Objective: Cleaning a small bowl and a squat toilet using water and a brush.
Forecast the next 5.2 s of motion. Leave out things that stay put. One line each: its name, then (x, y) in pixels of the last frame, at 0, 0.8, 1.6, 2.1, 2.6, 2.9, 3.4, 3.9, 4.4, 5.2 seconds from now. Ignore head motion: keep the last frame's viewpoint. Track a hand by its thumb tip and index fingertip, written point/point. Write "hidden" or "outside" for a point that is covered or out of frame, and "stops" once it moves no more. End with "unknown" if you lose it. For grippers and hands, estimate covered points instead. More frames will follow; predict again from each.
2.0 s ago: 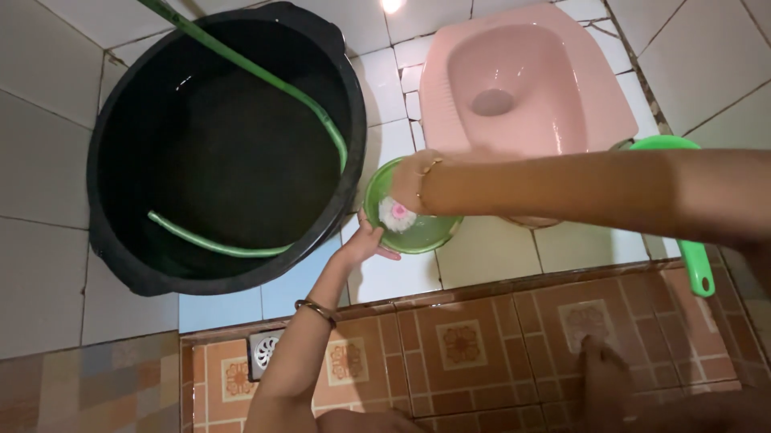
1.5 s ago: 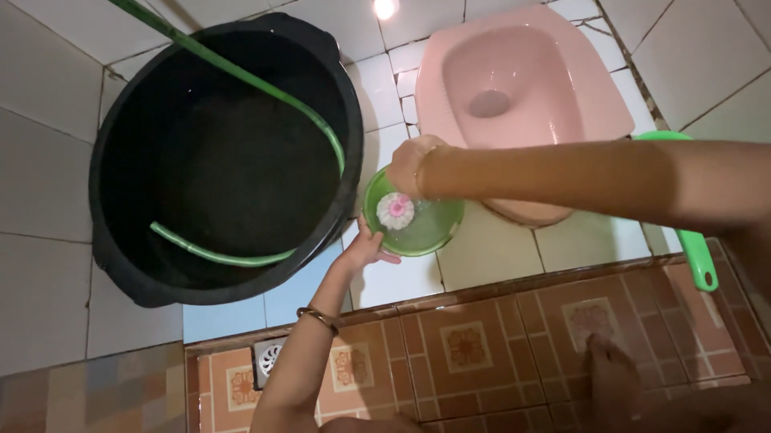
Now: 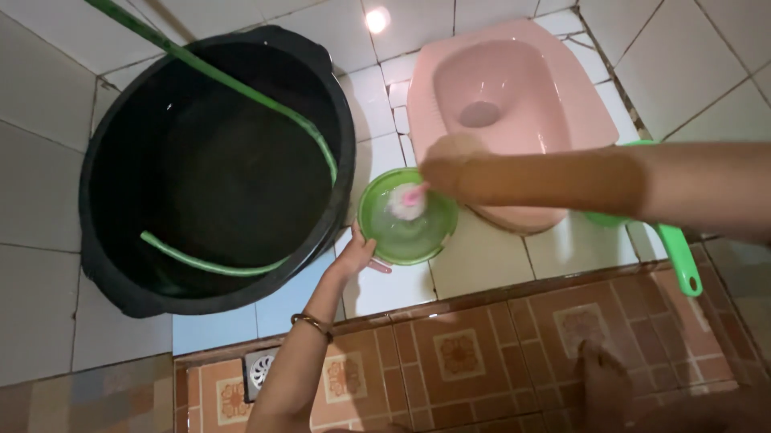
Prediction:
small green plastic bowl: (407, 216) (406, 216) (411, 219) (410, 218) (409, 216) (410, 218) (411, 217) (425, 207) (505, 151) (536, 154)
pink toilet brush: (419, 192) (408, 227) (499, 197) (498, 188) (435, 120) (432, 139) stops
left hand: (376, 241)/(362, 214) (377, 241)/(360, 212) (376, 241)/(353, 215) (374, 243)/(352, 215) (374, 240)/(352, 212) (375, 242)/(355, 211) (372, 236)/(360, 212) (382, 225)/(375, 209) (457, 150)/(453, 151) (491, 124)/(497, 129)
right hand: (440, 194)/(445, 190) (437, 221)/(442, 218) (594, 209)/(554, 187) (589, 195)/(551, 181) (474, 139)/(465, 127) (464, 161)/(463, 152) (458, 178)/(463, 168) (473, 210)/(473, 180) (561, 129)/(556, 137) (575, 135)/(591, 129)

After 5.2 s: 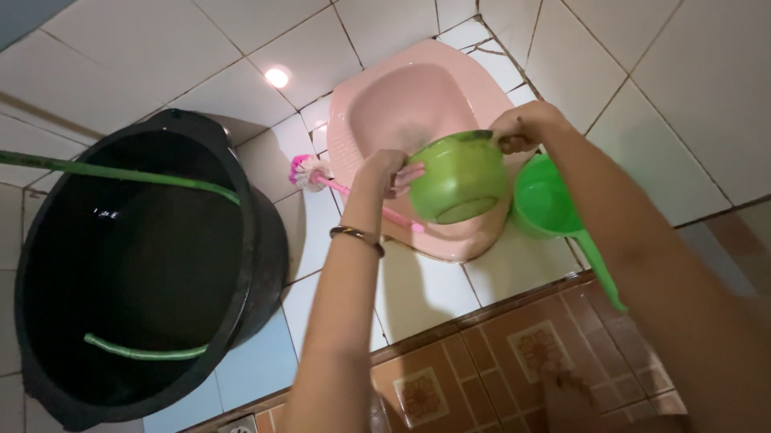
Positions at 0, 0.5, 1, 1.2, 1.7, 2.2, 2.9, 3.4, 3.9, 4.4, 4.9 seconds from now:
small green plastic bowl: (457, 178) (393, 223) (349, 273) (347, 283) (343, 283) (327, 291) (340, 282) stops
bright green water dipper: (552, 198) (552, 198) (575, 191) (572, 177) (328, 248) (153, 251) (16, 328) (298, 292) (244, 309) (292, 273) (580, 205)
left hand: (404, 158)/(411, 161) (354, 269)/(337, 238) (324, 321)/(298, 290) (324, 330)/(296, 298) (332, 321)/(314, 304) (319, 324)/(305, 305) (330, 324)/(314, 311) (324, 323)/(321, 312) (322, 327)/(315, 316) (328, 325)/(324, 316) (323, 330)/(313, 317)
right hand: (492, 151)/(505, 143) (464, 211)/(466, 166) (581, 237)/(584, 239) (577, 231)/(583, 234) (455, 259)/(429, 247) (242, 239)/(242, 235) (289, 215)/(290, 220) (423, 260)/(418, 227) (403, 277)/(380, 246) (456, 250)/(457, 223) (650, 252)/(660, 261)

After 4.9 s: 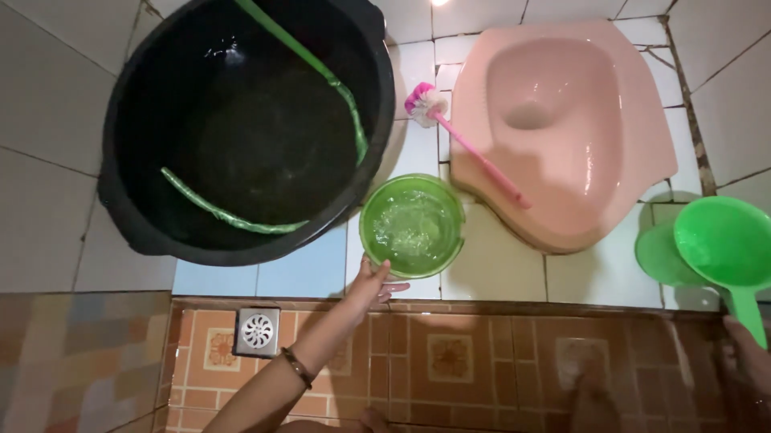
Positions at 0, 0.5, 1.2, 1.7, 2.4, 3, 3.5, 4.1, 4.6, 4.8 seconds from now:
small green plastic bowl: (412, 225) (413, 223) (414, 224) (415, 224) (413, 213) (413, 210) (414, 207) (420, 217) (423, 209) (427, 207)
pink toilet brush: (469, 148) (469, 148) (443, 170) (412, 214) (443, 196) (449, 195) (429, 189) (375, 210) (416, 220) (382, 200)
left hand: (386, 261)/(374, 246) (386, 261)/(378, 247) (387, 254)/(377, 242) (388, 256)/(385, 244) (397, 247)/(388, 241) (398, 248)/(387, 242) (399, 248)/(387, 238) (399, 242)/(381, 236) (399, 237)/(392, 227) (402, 237)/(391, 228)
right hand: (725, 320)/(729, 333) (605, 239)/(613, 209) (534, 200)/(498, 169) (446, 219)/(461, 209) (469, 214)/(477, 215) (471, 200)/(479, 196) (462, 193)/(470, 187) (374, 190)/(382, 190) (415, 196)/(428, 215) (381, 192)/(403, 203)

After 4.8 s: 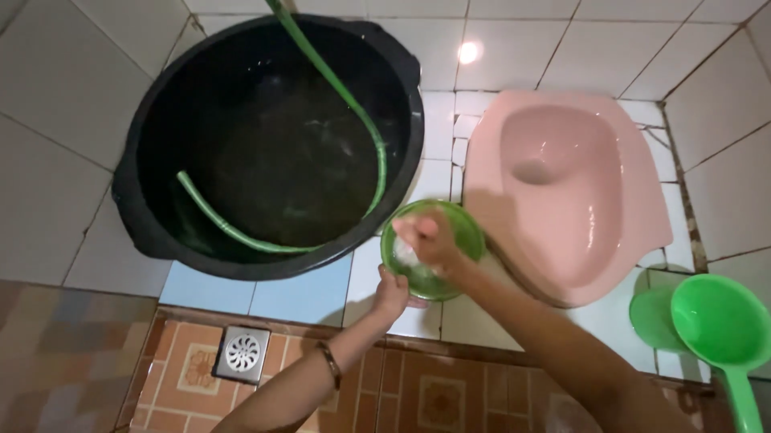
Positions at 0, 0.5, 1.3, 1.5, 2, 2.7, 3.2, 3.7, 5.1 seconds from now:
pink toilet brush: (416, 241) (417, 251) (462, 232) (446, 257) (462, 252) (430, 236) (434, 241) (436, 245) (448, 257)
left hand: (405, 276)/(394, 265) (403, 271)/(389, 258) (398, 250)/(393, 238) (400, 247)/(397, 237) (397, 242)/(396, 243) stops
right hand: (402, 231)/(420, 243) (398, 235)/(410, 250) (441, 209)/(443, 216) (434, 233)/(445, 252) (462, 213)/(471, 236) (418, 222)/(431, 244) (430, 230)/(435, 243) (423, 235)/(434, 246) (422, 251)/(437, 270)

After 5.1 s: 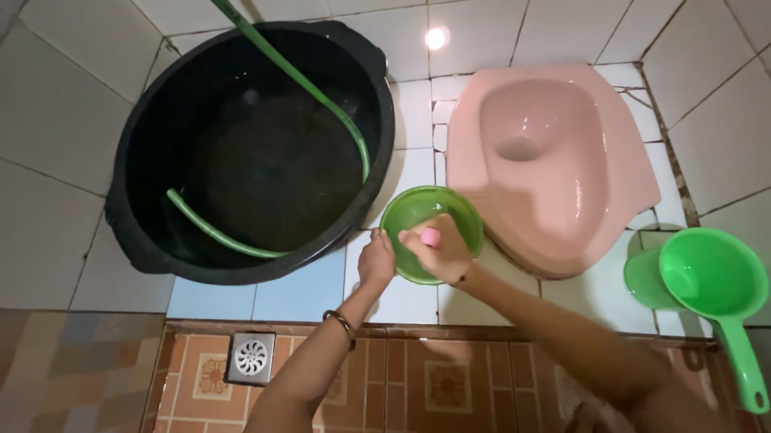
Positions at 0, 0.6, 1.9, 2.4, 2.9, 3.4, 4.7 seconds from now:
small green plastic bowl: (431, 233) (430, 236) (436, 242) (425, 243) (427, 246) (430, 248) (535, 266)
pink toilet brush: (429, 238) (462, 227) (487, 218) (527, 161) (466, 67) (438, 70) (485, 76)
left hand: (384, 233)/(381, 234) (383, 232)/(379, 232) (394, 245)/(396, 242) (382, 248)/(388, 256) (384, 251)/(391, 260) (385, 254)/(390, 258) (496, 252)/(492, 242)
right hand: (403, 235)/(420, 252) (482, 166)/(491, 188) (494, 219)/(516, 230) (569, 77)/(574, 115) outside (436, 8)/(453, 21) (592, 265)/(585, 246)

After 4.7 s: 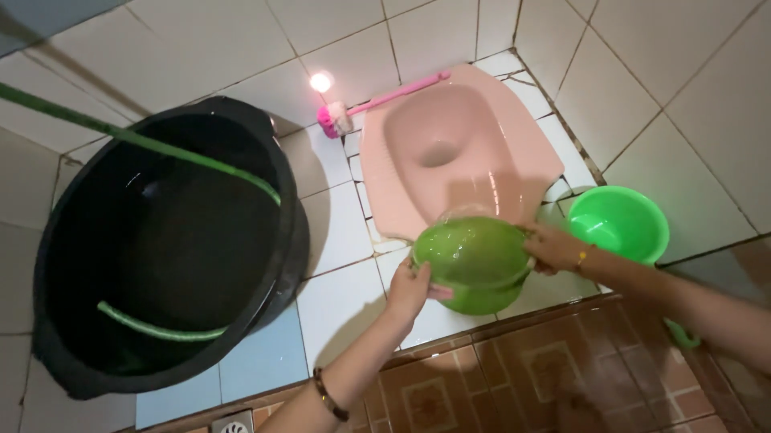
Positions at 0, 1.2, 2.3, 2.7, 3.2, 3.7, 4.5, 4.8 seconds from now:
small green plastic bowl: (473, 262) (421, 265) (351, 271) (356, 269) (345, 283) stops
bright green water dipper: (616, 227) (616, 227) (392, 207) (333, 204) (245, 225) (220, 169) (383, 213) (374, 213)
left hand: (427, 264)/(425, 253) (378, 294)/(373, 276) (352, 306)/(315, 295) (356, 296)/(326, 277) (347, 318)/(342, 318) (317, 261)/(330, 263) (358, 251)/(361, 253) (356, 246)/(363, 253)
right hand: (522, 246)/(514, 229) (566, 225)/(579, 202) (433, 264)/(439, 242) (371, 269)/(380, 243) (275, 237)/(284, 232) (274, 189)/(281, 187) (424, 239)/(430, 218) (415, 243)/(423, 221)

